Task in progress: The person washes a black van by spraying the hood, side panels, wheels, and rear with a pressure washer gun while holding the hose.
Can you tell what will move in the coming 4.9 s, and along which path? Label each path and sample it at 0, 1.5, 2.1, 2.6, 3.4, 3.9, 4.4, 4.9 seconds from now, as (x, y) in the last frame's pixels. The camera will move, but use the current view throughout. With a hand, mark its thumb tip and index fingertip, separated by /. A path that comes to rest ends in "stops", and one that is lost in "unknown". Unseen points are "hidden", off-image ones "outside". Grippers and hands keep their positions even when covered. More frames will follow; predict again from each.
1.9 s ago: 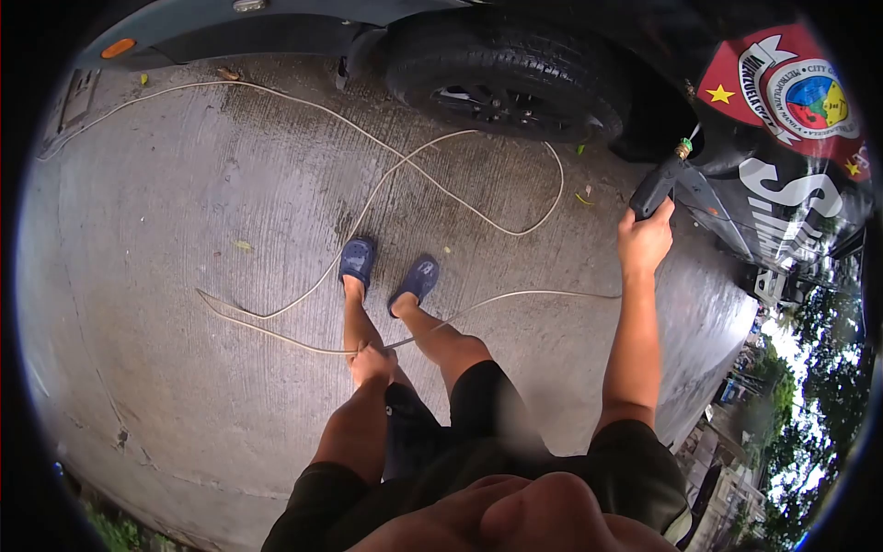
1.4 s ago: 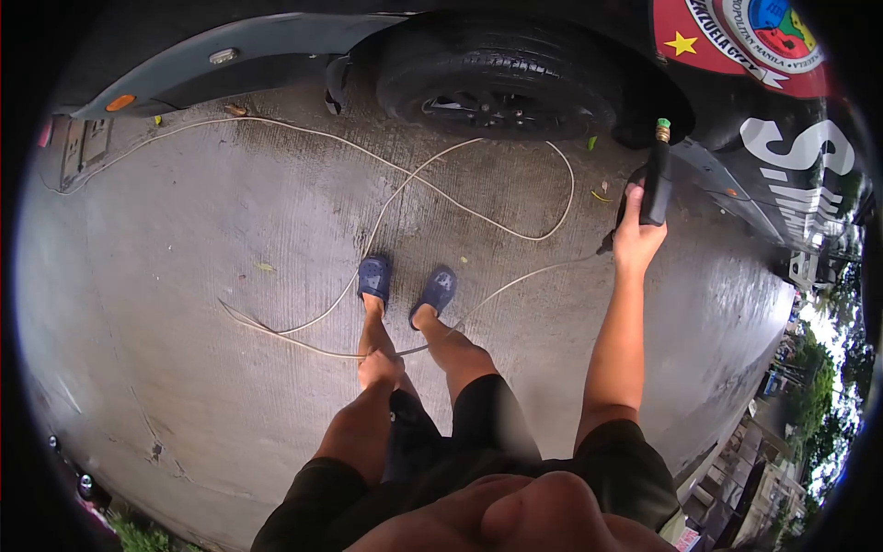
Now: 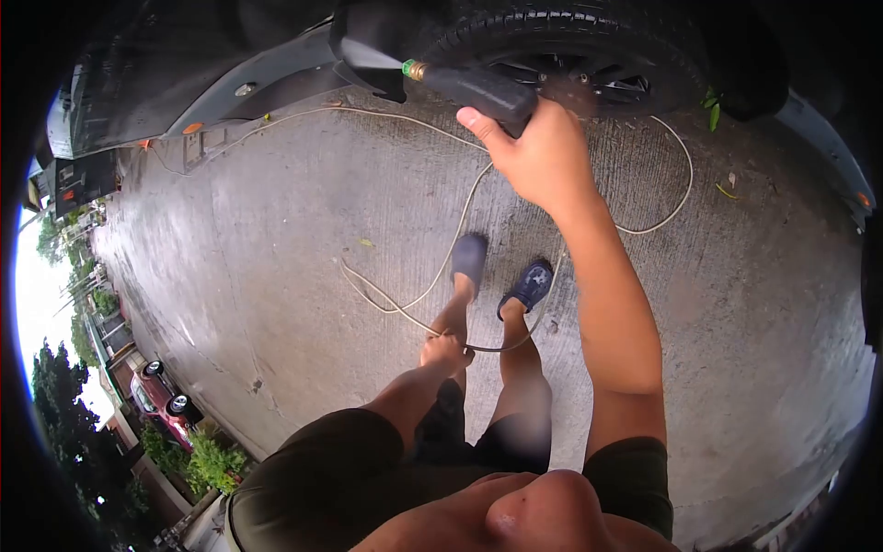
black pressure washer gun: (480, 94) (491, 204) (558, 325) (623, 233) (724, 107) (732, 99) (689, 75) (754, 87)
long beige hose: (448, 339) (438, 340) (441, 341) (437, 343) (426, 335) (426, 343) (429, 345) (437, 338)
left hand: (469, 352)/(453, 345) (460, 351)/(442, 346) (461, 355)/(442, 344) (452, 352)/(442, 348) (438, 344)/(428, 341) (445, 348)/(429, 349) (448, 352)/(432, 349) (454, 345)/(438, 338)
right hand: (463, 117)/(495, 113) (488, 226)/(517, 220) (557, 344)/(576, 345) (597, 259)/(619, 259) (701, 116)/(727, 141) (700, 84)/(730, 113) (660, 86)/(677, 114) (731, 65)/(741, 90)

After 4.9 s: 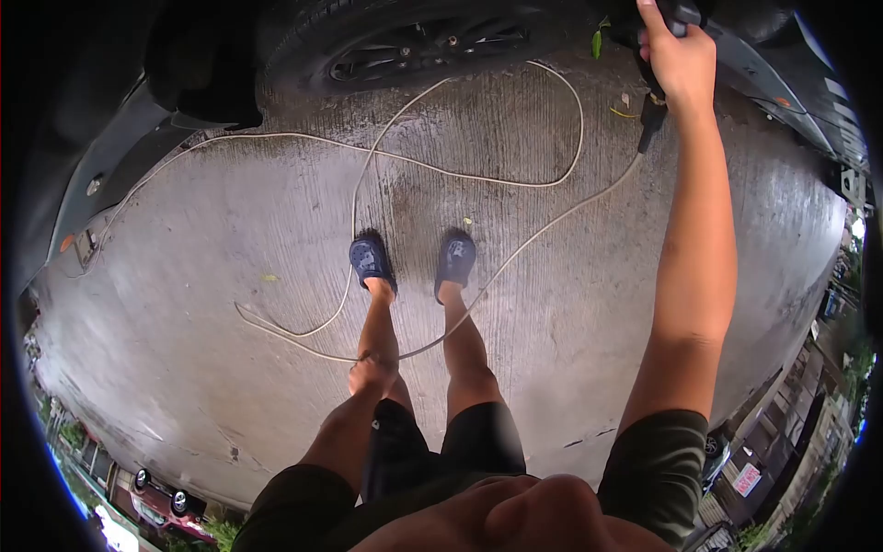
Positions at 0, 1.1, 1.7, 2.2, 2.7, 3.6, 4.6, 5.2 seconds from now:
black pressure washer gun: (672, 19) hidden hidden hidden hidden outside (643, 25) (627, 38)
long beige hose: (373, 360) (389, 350) (384, 354) hidden hidden (386, 355) (389, 357) (394, 355)
left hand: (392, 362)/(374, 359) (415, 354)/(396, 349) (414, 353)/(392, 352) unknown
right hand: outside/(652, 23) outside outside unknown

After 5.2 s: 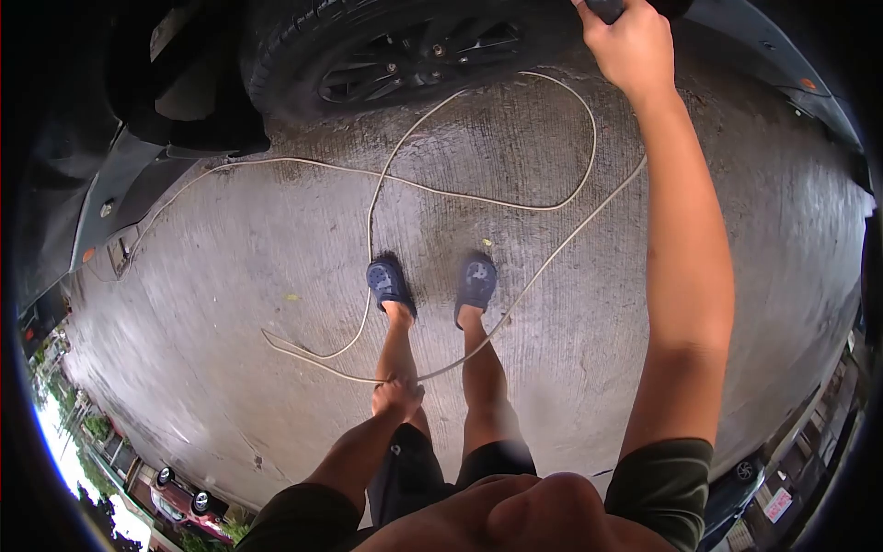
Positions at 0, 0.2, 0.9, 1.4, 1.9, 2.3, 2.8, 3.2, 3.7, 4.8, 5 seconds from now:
black pressure washer gun: (604, 8) (635, 6) (693, 108) (654, 551) hidden (259, 493) (710, 280) (643, 285) (626, 257) (723, 277) (714, 273)
long beige hose: (397, 382) (398, 383) (404, 382) (405, 394) (373, 405) (377, 409) (385, 408) (429, 366) (444, 348) (462, 345) (458, 346)
left hand: (422, 388)/(403, 383) (423, 390)/(404, 385) (432, 393)/(412, 383) (423, 397)/(409, 387) (391, 420)/(377, 401) (386, 419)/(373, 408) (401, 413)/(386, 399) (453, 378)/(435, 357) (465, 362)/(445, 356) (481, 352)/(456, 346) (476, 355)/(453, 348)
right hand: outside (609, 3)/(624, 7) (668, 117)/(673, 127) (685, 515)/(731, 445) outside outside/(405, 502) (695, 300)/(689, 303) (638, 303)/(635, 300) (620, 265)/(619, 270) (720, 271)/(712, 270) (711, 269)/(703, 267)

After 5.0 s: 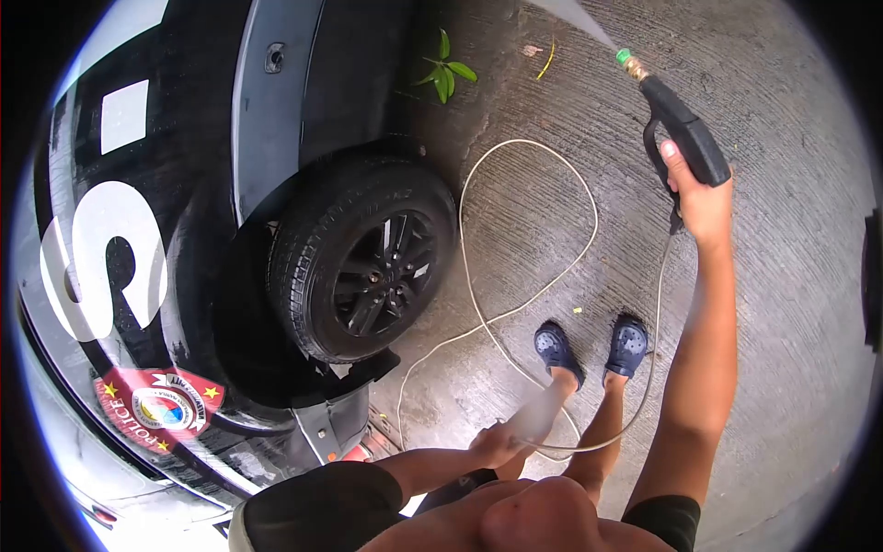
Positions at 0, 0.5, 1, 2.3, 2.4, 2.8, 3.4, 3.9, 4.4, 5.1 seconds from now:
black pressure washer gun: (683, 131) (561, 260) (374, 277) (277, 340) (280, 343) (291, 351) (314, 361) (279, 342) (288, 314) (281, 315)
long beige hose: (510, 439) (517, 453) (515, 456) (496, 449) (492, 445) (495, 445) (497, 449) (493, 449) stops
left hand: (531, 441)/(513, 441) (540, 453)/(521, 457) (533, 459)/(524, 462) (515, 448)/(515, 457) (513, 446)/(512, 454) (515, 446)/(515, 454) (518, 449)/(516, 457) (512, 446)/(513, 450) (507, 442)/(509, 451) (508, 445)/(509, 456)
right hand: (661, 144)/(666, 148) (551, 278)/(575, 277) (369, 301)/(395, 285) (278, 353)/(290, 348) (280, 355)/(291, 350) (292, 372)/(300, 362) (316, 378)/(325, 362) (277, 349)/(293, 355) (292, 308)/(302, 327) (283, 319)/(296, 332)

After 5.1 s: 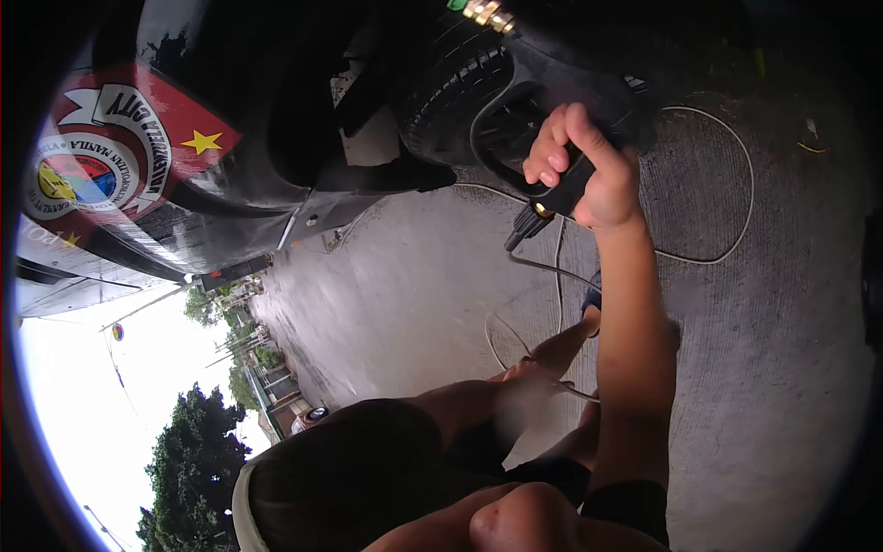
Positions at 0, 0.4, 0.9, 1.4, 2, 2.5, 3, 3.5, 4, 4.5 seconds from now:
black pressure washer gun: (566, 94) (644, 135) (487, 180) (463, 200) (468, 163) (449, 145) (568, 116) (575, 58) (453, 129) (623, 274)
long beige hose: (541, 370) (547, 375) (545, 385) (545, 384) (546, 381) (547, 380) (545, 382) (543, 388) (533, 375) (532, 291)
left hand: (571, 388)/(550, 390) (562, 395)/(556, 387) (567, 395)/(543, 391) (566, 395)/(545, 389) (567, 390)/(542, 388) (568, 389)/(545, 389) (570, 395)/(552, 391) (558, 399)/(539, 396) (544, 391)/(542, 378) outside
right hand: (579, 110)/(564, 147) (663, 137)/(638, 160) (491, 210)/(502, 193) (502, 222)/(491, 195) (473, 191)/(479, 175) (452, 164)/(464, 158) (535, 131)/(544, 115) (520, 64)/(547, 66) (466, 160)/(480, 142) (607, 296)/(621, 292)

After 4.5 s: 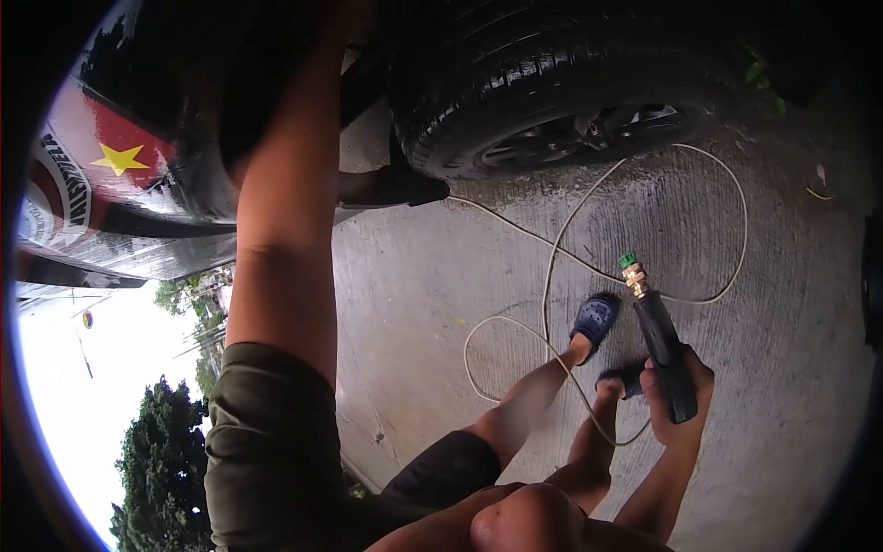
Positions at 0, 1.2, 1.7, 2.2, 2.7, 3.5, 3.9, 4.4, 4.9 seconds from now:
black pressure washer gun: (662, 348) (636, 514) outside outside hidden hidden hidden outside (78, 457)
long beige hose: (559, 359) (539, 456) (509, 535) (527, 471) (440, 529) (402, 495) (352, 472) (330, 476) (223, 461)
left hand: outside (310, 126)/(358, 92) (324, 118)/(366, 101) (552, 363)/(526, 371) (584, 541)/(639, 504) (402, 500)/(404, 489) (349, 469)/(350, 465) (328, 473)/(328, 474) (222, 462)/(221, 459)
right hand: (645, 373)/(656, 365) (607, 537)/(643, 518) outside outside outside unknown

